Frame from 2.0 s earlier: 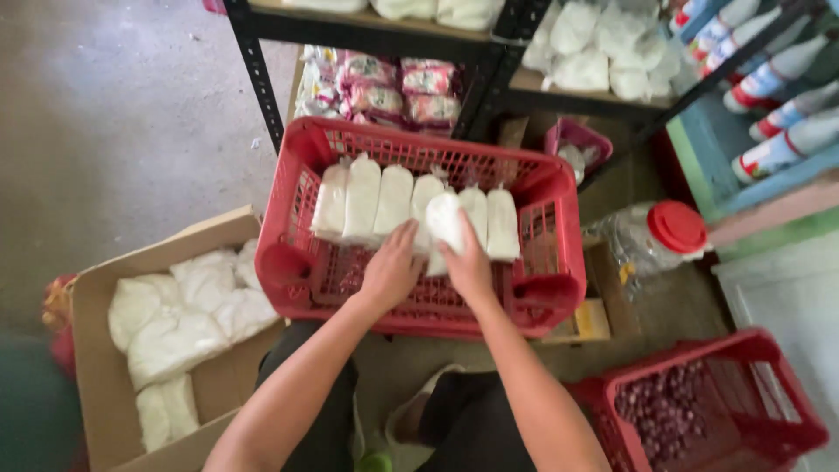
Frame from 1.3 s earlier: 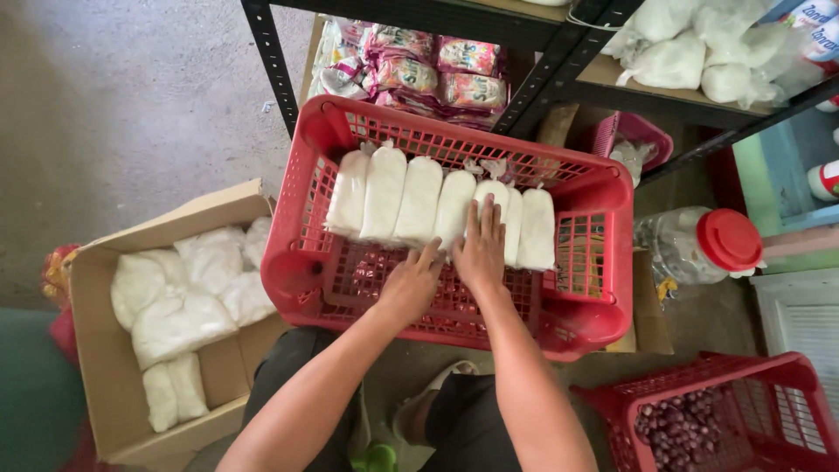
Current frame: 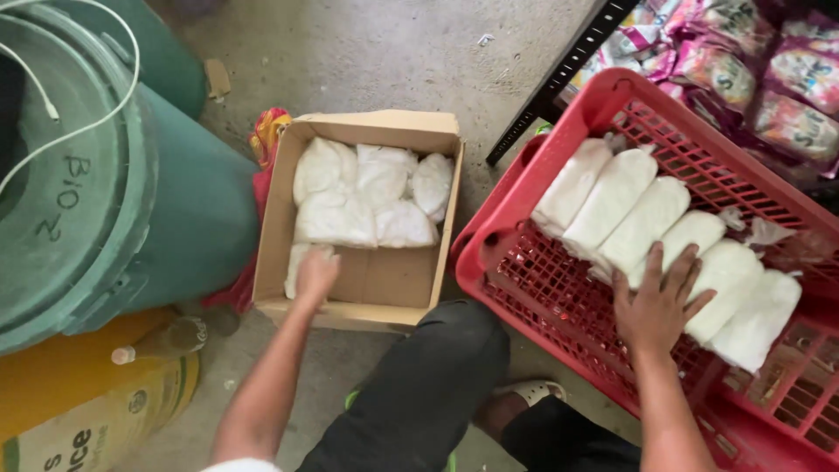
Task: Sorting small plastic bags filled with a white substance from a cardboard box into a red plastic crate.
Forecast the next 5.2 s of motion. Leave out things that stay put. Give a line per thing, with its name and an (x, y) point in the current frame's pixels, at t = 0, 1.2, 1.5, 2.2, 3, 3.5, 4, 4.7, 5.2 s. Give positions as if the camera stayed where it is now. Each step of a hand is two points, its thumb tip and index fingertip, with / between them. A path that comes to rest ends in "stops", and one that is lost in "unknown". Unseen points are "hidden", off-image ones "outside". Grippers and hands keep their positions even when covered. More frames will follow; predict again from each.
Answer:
narrow bag of white powder: (296, 269) (368, 268) (393, 281) (444, 318) (582, 372) (603, 386) (633, 398) (609, 417) (610, 421)
narrow bag of white powder: hidden (384, 272) (411, 284) (458, 327) (600, 362) (618, 366) stops
left hand: (339, 256)/(326, 254) (392, 275)/(362, 266) (409, 282)/(401, 273) (449, 327)/(461, 271) (576, 334)/(583, 327) (581, 329)/(596, 320) (590, 379)/(597, 356) (582, 334)/(585, 322) (601, 370)/(595, 345)
right hand: (618, 273)/(660, 245) (616, 273)/(662, 246) (611, 273)/(658, 245) (602, 419)/(634, 349) (617, 396)/(632, 350) (595, 400)/(599, 357) (662, 393)/(672, 373) (600, 424)/(612, 376) (585, 403)/(600, 375)

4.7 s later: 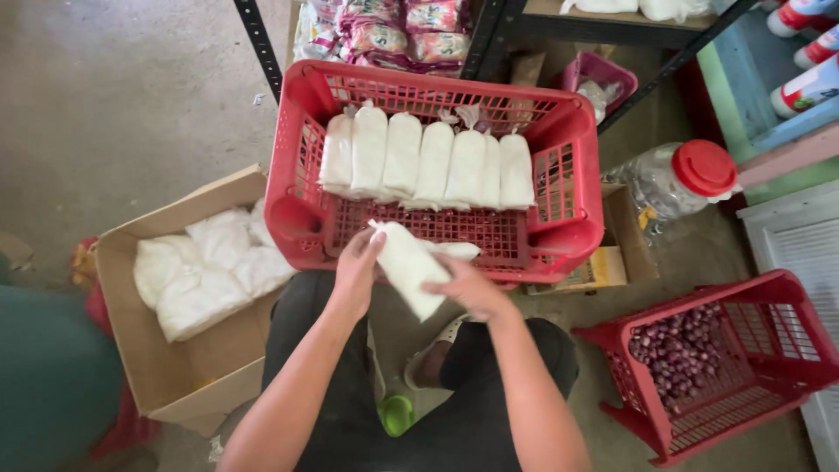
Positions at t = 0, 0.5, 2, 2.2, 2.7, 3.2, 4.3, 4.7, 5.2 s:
narrow bag of white powder: (410, 270) (414, 273) (489, 167) (492, 159) stops
narrow bag of white powder: (448, 252) (448, 252) (448, 252) (448, 252) (433, 246) (457, 220) (466, 163) (522, 153) (525, 158)
left hand: (374, 233)/(382, 227) (401, 249)/(399, 239) (443, 222)/(446, 188) (452, 212)/(448, 185) (436, 200)/(429, 161) (427, 180)/(409, 166) (436, 177)/(439, 166) (462, 203)/(462, 192) (463, 217)/(459, 200)
right hand: (422, 284)/(423, 252) (406, 277)/(417, 257) (494, 181)/(499, 141) (490, 178)/(496, 144) (442, 256)/(433, 238) (468, 218)/(467, 208) (470, 194)/(475, 144) (519, 172)/(531, 134) (480, 179)/(504, 147)

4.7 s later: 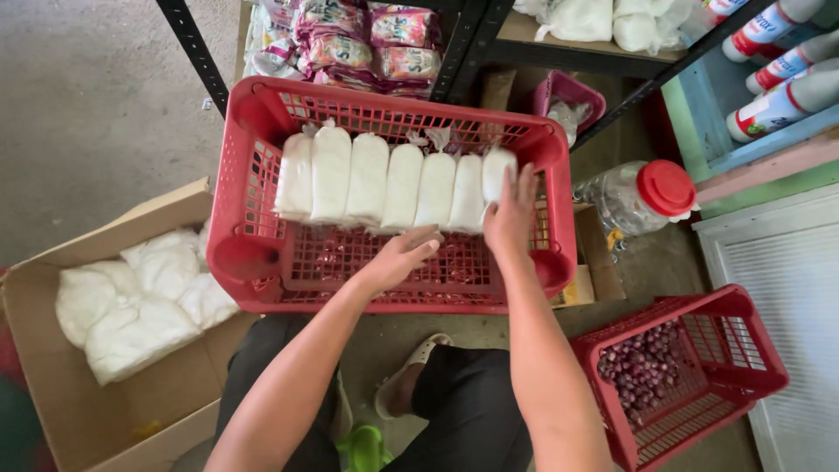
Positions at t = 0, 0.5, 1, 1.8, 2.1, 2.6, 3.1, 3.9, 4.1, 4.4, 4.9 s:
large wide bag of white powder: (139, 337) (139, 337) (139, 337) (139, 337) (139, 337) (139, 337) (147, 328) (152, 343) (160, 350) (120, 347) (345, 299)
left hand: (436, 242)/(435, 226) (437, 256)/(432, 234) (430, 284)/(422, 261) (287, 372)/(297, 338) (250, 370)/(259, 358) (174, 324)/(186, 325) (162, 321)/(174, 328) (163, 327)/(167, 322) (164, 345)/(165, 340) (123, 369)/(116, 359) (314, 339)/(322, 310)
right hand: (494, 204)/(508, 166) (454, 209)/(479, 176) (453, 207)/(474, 174) (387, 318)/(376, 281) (396, 307)/(379, 281) (398, 303)/(387, 280) (400, 306)/(390, 281) (405, 311)/(391, 285) (408, 311)/(393, 286) (398, 317)/(390, 283) (457, 283)/(416, 263)

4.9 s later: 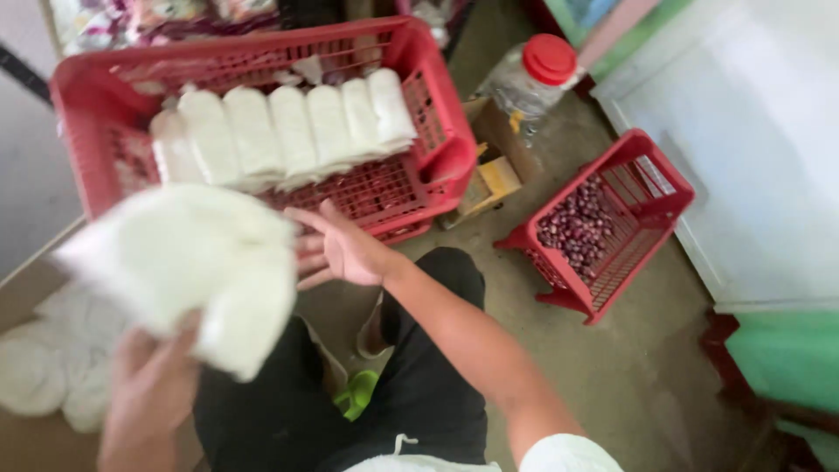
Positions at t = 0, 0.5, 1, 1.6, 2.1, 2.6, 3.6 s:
large wide bag of white powder: (190, 269) (342, 262) (319, 257) (297, 258) (295, 264) (285, 260) (57, 371)
left hand: (191, 320)/(194, 292) (319, 259)/(326, 252) (304, 244)/(308, 225) (282, 236)/(287, 223) (270, 230)/(287, 228) (276, 247)/(281, 230) (1, 357)/outside
right hand: (320, 213)/(285, 213) (353, 239)/(338, 221) (327, 266)/(330, 223) (316, 268)/(321, 228) (314, 267)/(316, 231) (325, 227)/(319, 227) (305, 261)/(300, 258)

